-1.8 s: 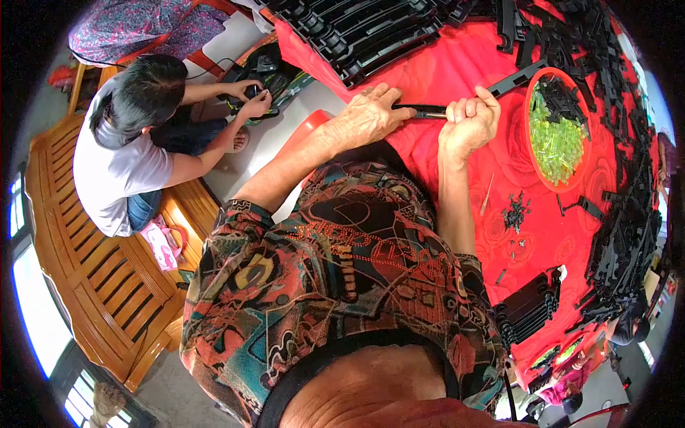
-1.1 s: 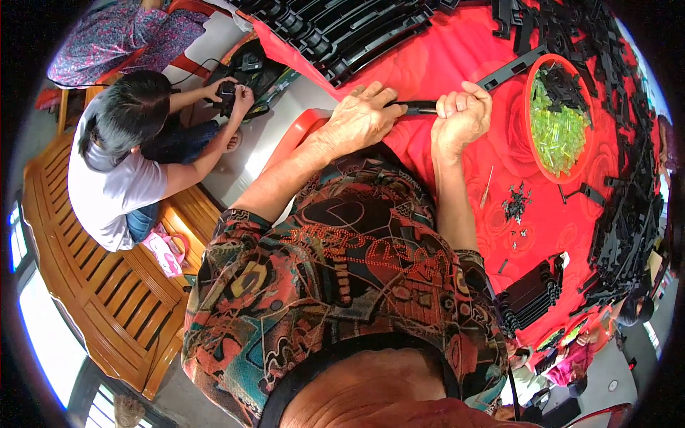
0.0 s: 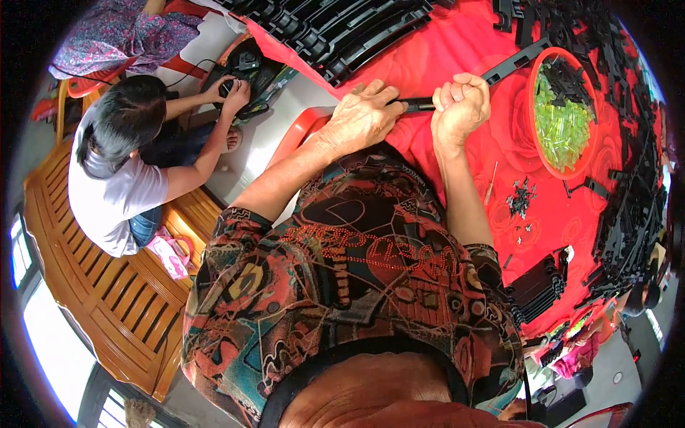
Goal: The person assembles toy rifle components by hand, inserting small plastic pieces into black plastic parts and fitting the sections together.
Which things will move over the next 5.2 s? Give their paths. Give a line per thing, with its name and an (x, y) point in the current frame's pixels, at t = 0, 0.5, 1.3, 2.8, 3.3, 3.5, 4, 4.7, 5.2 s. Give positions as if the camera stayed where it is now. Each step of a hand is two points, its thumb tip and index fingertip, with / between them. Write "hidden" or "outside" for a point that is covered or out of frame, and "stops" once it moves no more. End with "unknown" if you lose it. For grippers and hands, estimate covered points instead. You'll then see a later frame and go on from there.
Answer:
long black plastic rifle part: (409, 105) (412, 96) (440, 119) (401, 92) (400, 93) (401, 92) (401, 93) (408, 87) (380, 41)
thin metal rod tool: (426, 107) (461, 101) (509, 146) (433, 90) (429, 90) (430, 89) (427, 92) (440, 89) hidden
left hand: (392, 117)/(402, 106) (403, 111)/(400, 99) (422, 115)/(440, 107) (399, 107)/(402, 96) (398, 104)/(409, 92) (399, 106)/(410, 94) (400, 106)/(410, 95) (404, 99)/(411, 89) (379, 56)/(378, 50)
right hand: (464, 83)/(460, 78) (502, 76)/(496, 66) (557, 139)/(556, 131) (485, 68)/(481, 58) (477, 63)/(473, 54) (476, 62)/(474, 54) (472, 65)/(468, 56) (491, 69)/(490, 60) (498, 109)/(496, 100)

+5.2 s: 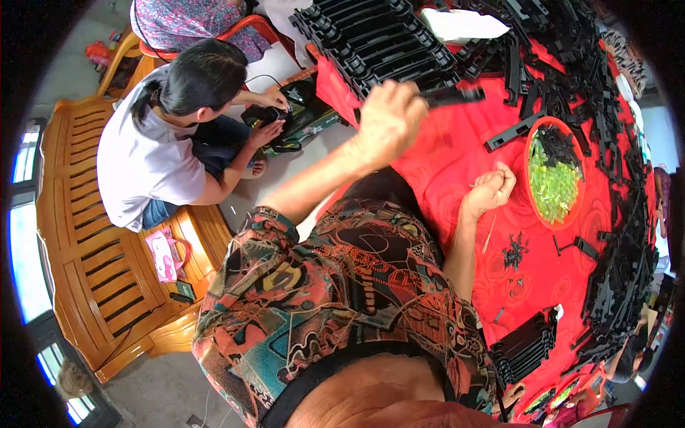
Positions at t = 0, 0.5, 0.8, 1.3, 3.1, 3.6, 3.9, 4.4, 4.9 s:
long black plastic rifle part: (423, 101) (354, 34) (353, 33) (375, 32) (375, 32) hidden hidden hidden hidden
long black plastic rifle part: (514, 132) (514, 132) (514, 132) (514, 132) (451, 140) (444, 146) (443, 151) stops
thin metal rod tool: hidden hidden hidden hidden (537, 198) (543, 190) (546, 187) (550, 181) (482, 168)
left hand: (417, 114)/(419, 108) (376, 35)/(370, 29) (371, 32)/(365, 26) (443, 132)/(443, 123) (415, 160)/(435, 146) (417, 155)/(428, 138) (414, 158)/(425, 139) (416, 164)/(425, 141) (424, 165)/(436, 152)
right hand: (500, 171)/(499, 163) (493, 170)/(491, 162) (492, 170)/(490, 164) (476, 163)/(476, 157) (531, 182)/(535, 179) (541, 172)/(547, 169) (541, 173)/(546, 172) (544, 179)/(547, 174) (470, 151)/(474, 153)

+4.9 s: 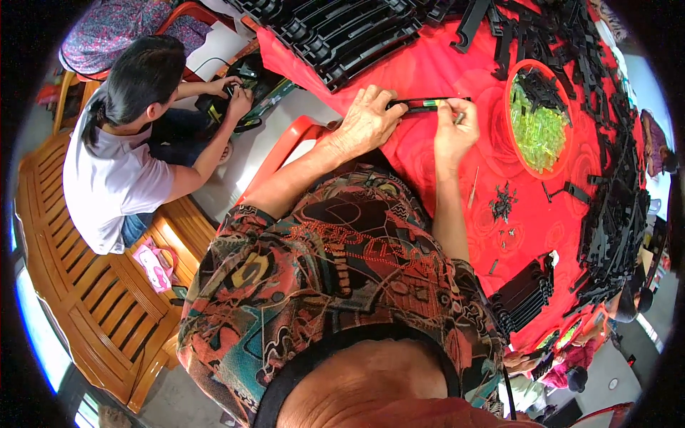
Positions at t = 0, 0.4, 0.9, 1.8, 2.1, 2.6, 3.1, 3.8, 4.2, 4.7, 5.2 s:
thin metal rod tool: (458, 118) (442, 112) (432, 113) (430, 121) (427, 122) (444, 121) (419, 108) hidden hidden hidden hidden
right hand: (443, 101)/(448, 102) (429, 99)/(434, 102) (425, 106)/(428, 101) (428, 118)/(424, 101) (426, 121)/(422, 104) (481, 104)/(458, 89) (461, 86)/(436, 75) (443, 87)/(424, 88) (448, 81)/(432, 73) (449, 77)/(425, 77) (453, 78)/(421, 81)

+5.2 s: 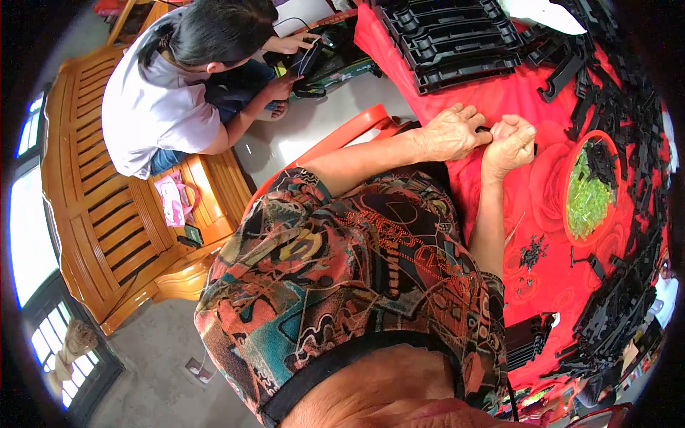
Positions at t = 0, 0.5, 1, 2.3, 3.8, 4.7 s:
small black plastic insert: hidden hidden hidden (585, 175) (492, 135) (489, 132)
left hand: (474, 146)/(483, 137) (472, 143)/(484, 136) (474, 138)/(487, 134) (474, 144)/(487, 132) (457, 140)/(464, 129) (452, 143)/(470, 131)
right hand: (535, 126)/(505, 116) (537, 126)/(512, 116) (549, 175)/(538, 171) (588, 182)/(589, 175) (504, 139)/(505, 140) (500, 132)/(504, 142)

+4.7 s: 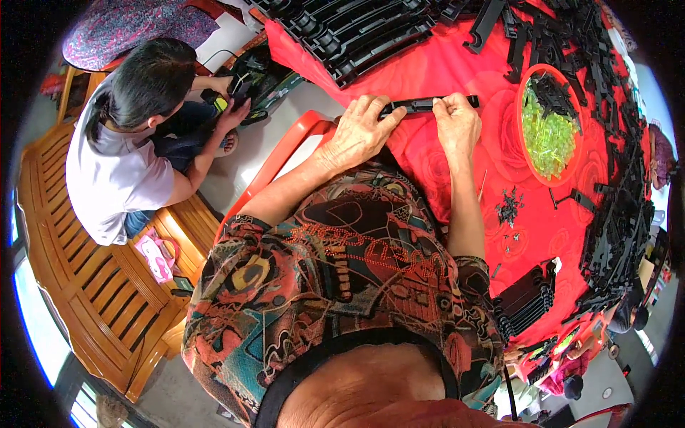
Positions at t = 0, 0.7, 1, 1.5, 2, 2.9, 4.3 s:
left hand: (388, 125)/(403, 108) (399, 119)/(413, 105) (400, 121)/(417, 106) (400, 120)/(422, 104) (402, 118)/(419, 104) (400, 119)/(405, 112) (401, 120)/(418, 106)
right hand: (436, 98)/(443, 107) (433, 100)/(444, 107) (432, 102)/(445, 106) (431, 101)/(444, 104) (478, 94)/(472, 99) (484, 95)/(461, 86) (473, 79)/(462, 75)

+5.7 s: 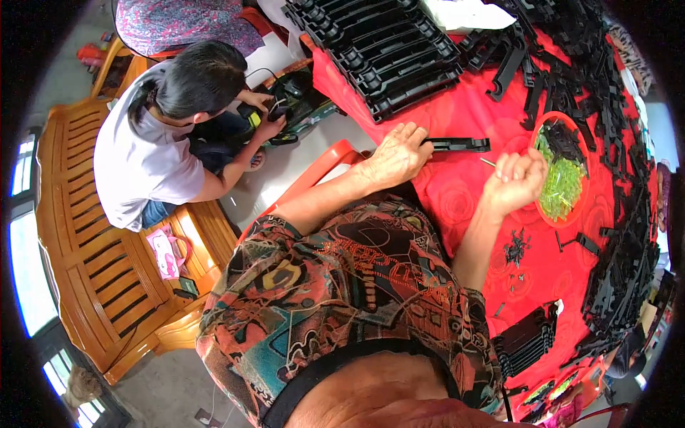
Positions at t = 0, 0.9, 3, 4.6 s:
long black plastic rifle part: (437, 144) (355, 27) (364, 25) hidden
long black plastic rifle part: (508, 66) (508, 66) (446, 137) (445, 144)
thin metal rod tool: (488, 163) (477, 179) hidden hidden
left hand: (426, 158)/(425, 148) (372, 36)/(369, 26) (442, 145)/(439, 131) (419, 151)/(429, 131)
right hand: (537, 159)/(531, 150) (522, 163)/(515, 156) (414, 169)/(419, 163) (555, 152)/(561, 157)

